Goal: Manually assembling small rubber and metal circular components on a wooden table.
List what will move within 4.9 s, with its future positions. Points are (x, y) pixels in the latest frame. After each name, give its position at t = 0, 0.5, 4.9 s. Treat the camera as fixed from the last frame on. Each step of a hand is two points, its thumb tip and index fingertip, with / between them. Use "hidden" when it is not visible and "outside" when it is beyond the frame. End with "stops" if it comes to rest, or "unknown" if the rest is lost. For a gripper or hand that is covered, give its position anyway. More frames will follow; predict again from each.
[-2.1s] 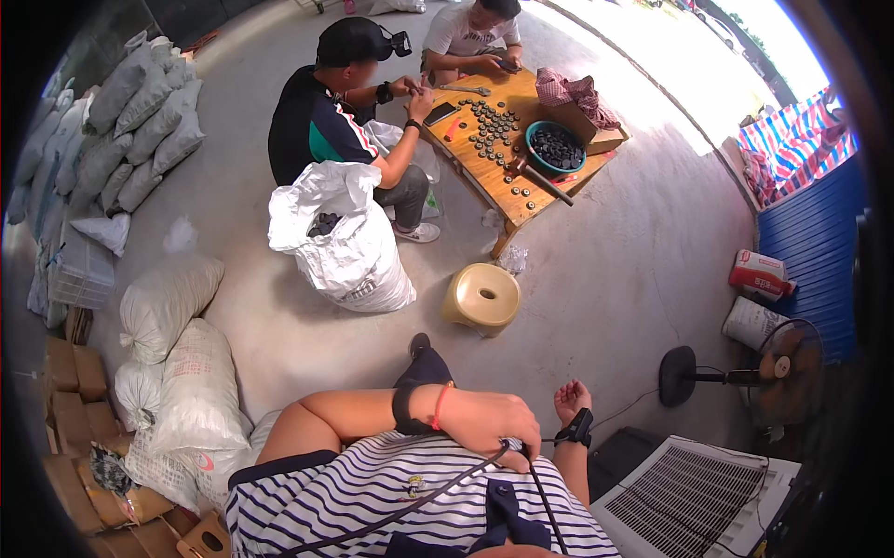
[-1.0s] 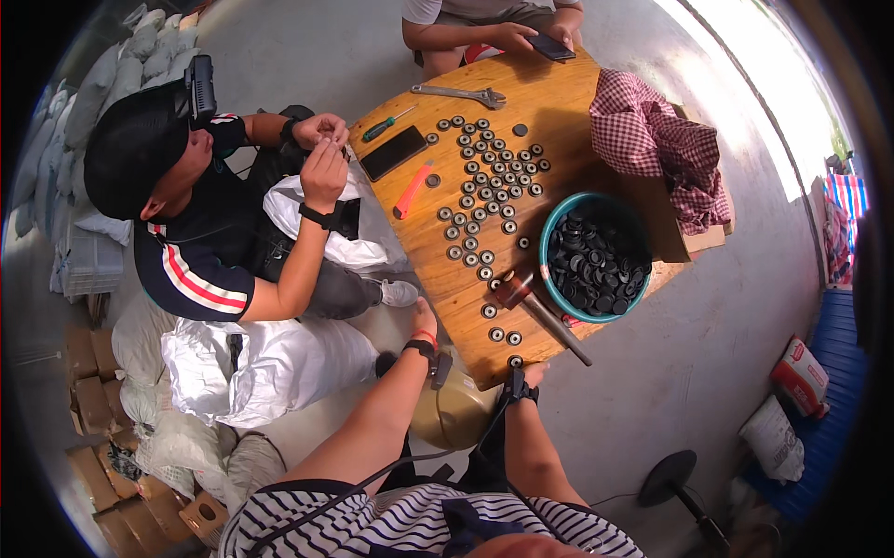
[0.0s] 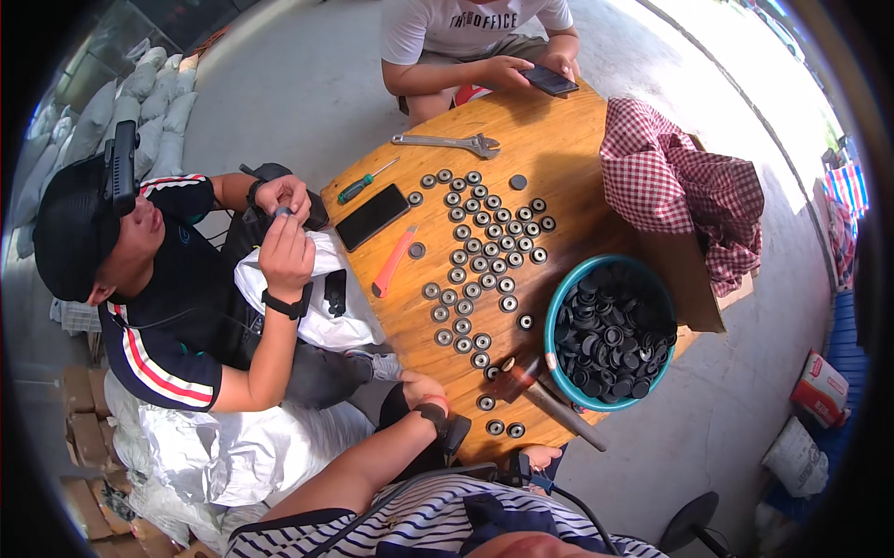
left hand: (399, 371)/(417, 383) (406, 351)/(418, 349) (423, 343)/(403, 338)
right hand: (556, 442)/(543, 438) (566, 422)/(555, 406) unknown

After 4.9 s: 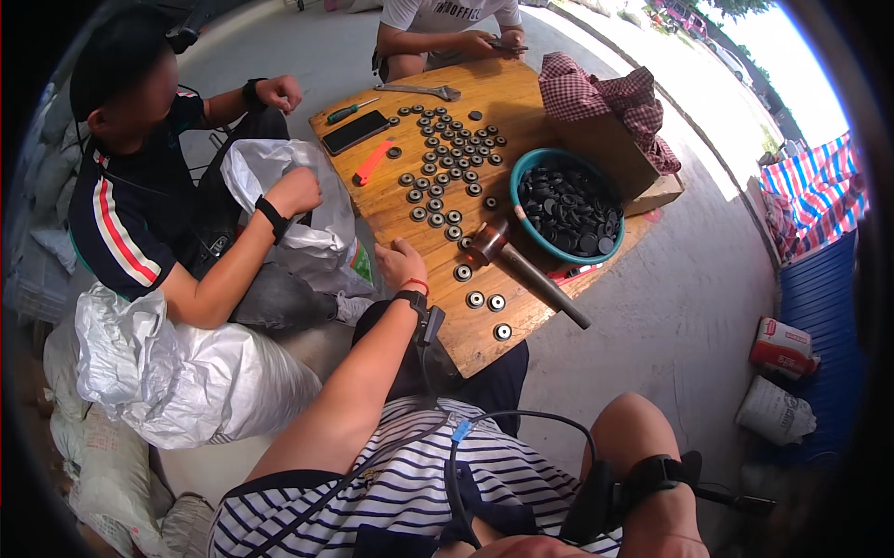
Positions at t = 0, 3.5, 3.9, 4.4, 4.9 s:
left hand: (397, 239)/(375, 243) (371, 335)/(378, 322) (437, 268)/(419, 242) (429, 229)/(408, 212) (428, 231)/(411, 218)

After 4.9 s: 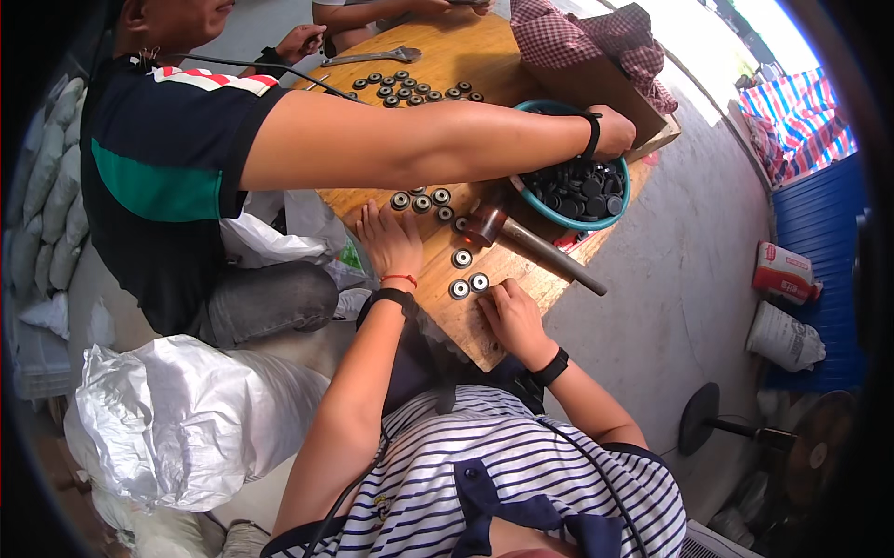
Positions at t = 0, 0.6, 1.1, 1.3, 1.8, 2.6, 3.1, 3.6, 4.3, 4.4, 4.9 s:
black wheel with metal center: (458, 289) (458, 289) (429, 247) (420, 249) (407, 211) hidden hidden hidden hidden hidden hidden
black wheel with metal center: (461, 258) (461, 258) (444, 242) (437, 236) hidden hidden hidden hidden hidden hidden hidden
right hand: (481, 310)/(495, 300) (468, 309)/(491, 269) (424, 261)/(459, 227) (421, 286)/(441, 242) (400, 233)/(410, 199) (398, 144)/(432, 117) (415, 169)/(475, 157) (394, 125)/(449, 101) (348, 185)/(358, 186) (363, 164)/(371, 165) (440, 252)/(437, 235)

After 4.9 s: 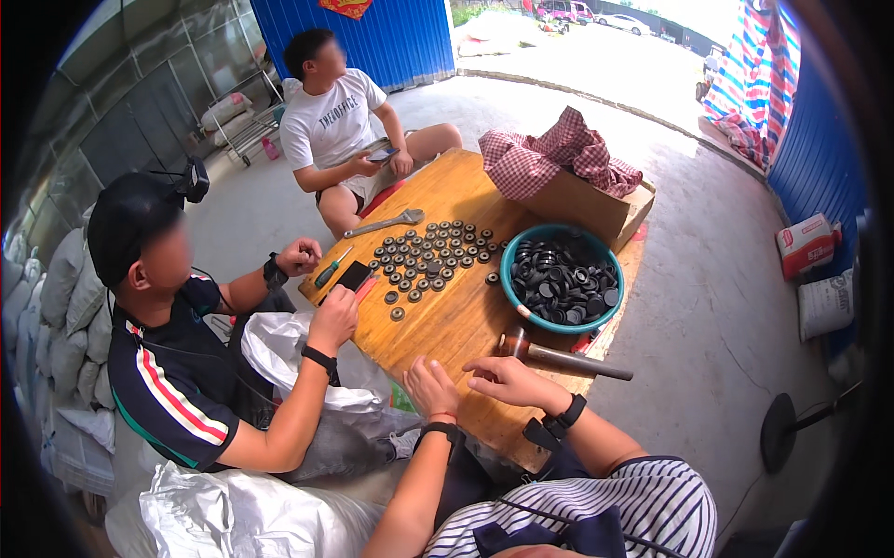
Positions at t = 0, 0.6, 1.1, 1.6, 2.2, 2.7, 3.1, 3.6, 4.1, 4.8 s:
handful of black rubber caps: hidden hidden hidden hidden hidden hidden hidden (566, 289) (551, 262) (526, 351)
left hand: (435, 363)/(423, 358) (428, 426)/(412, 415) (373, 479)/(366, 476) (423, 436)/(402, 424) (443, 443)/(433, 432) (445, 443)/(435, 432) (532, 350)/(523, 322) (556, 320)/(550, 265) (547, 289)/(545, 253) (523, 376)/(520, 333)
right hand: (474, 383)/(470, 369) (570, 453)/(567, 440) (581, 452)/(575, 443) (604, 444)/(601, 438) (599, 401)/(607, 385) (572, 374)/(578, 352) (597, 330)/(617, 301) (570, 305)/(578, 265) (559, 273)/(556, 249) (534, 366)/(528, 331)

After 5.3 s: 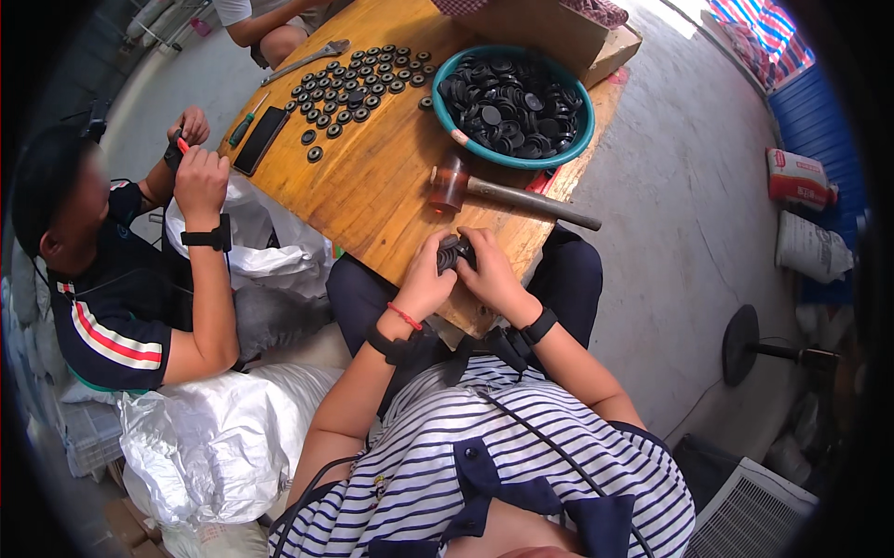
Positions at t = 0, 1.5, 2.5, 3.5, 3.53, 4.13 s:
handful of black rubber caps: (454, 254) (464, 246) (464, 246) (464, 246) (464, 246) (477, 253)
left hand: (448, 271)/(447, 233) (443, 288)/(437, 275) (466, 279)/(461, 261) (423, 224)/(415, 215) (425, 225)/(418, 216) (470, 229)/(464, 218)
right hand: (461, 263)/(461, 231) (495, 285)/(497, 259) (514, 244)/(510, 215) (515, 232)/(526, 231) (516, 229)/(528, 226) (495, 239)/(501, 225)

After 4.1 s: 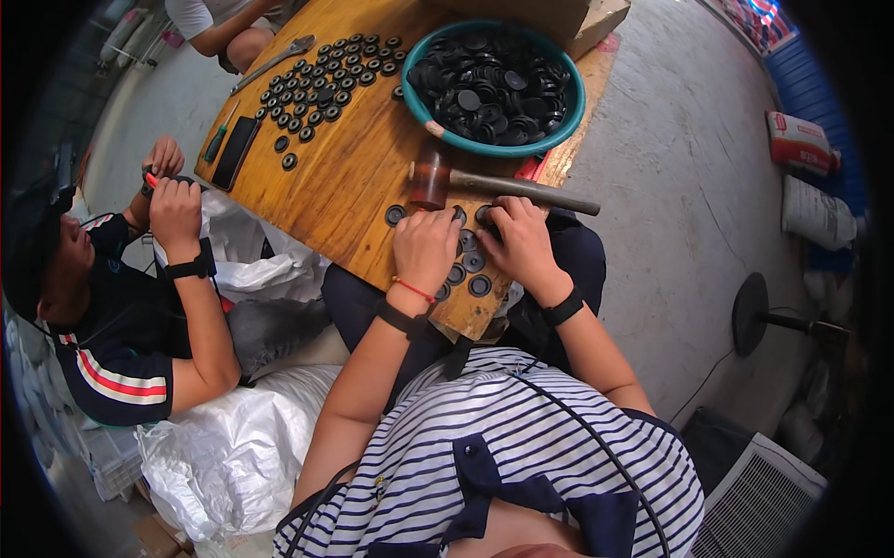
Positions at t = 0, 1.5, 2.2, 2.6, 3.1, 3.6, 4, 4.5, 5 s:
handful of black rubber caps: (467, 251) (445, 248) (458, 239) (462, 250) (453, 252) (448, 247) (439, 247) hidden hidden
left hand: (458, 225)/(451, 213) (425, 295)/(420, 272) (458, 279)/(475, 256) (452, 281)/(467, 260) (444, 276)/(445, 262) (461, 285)/(445, 250) (450, 278)/(432, 257) (470, 280)/(459, 235) (457, 297)/(450, 252)
right hand: (486, 233)/(491, 217) (477, 295)/(480, 271) (474, 325)/(463, 302) (478, 324)/(467, 302) (481, 293)/(474, 267) (465, 253)/(458, 223) (465, 259)/(447, 231) (373, 264)/(372, 235) (383, 265)/(389, 228)

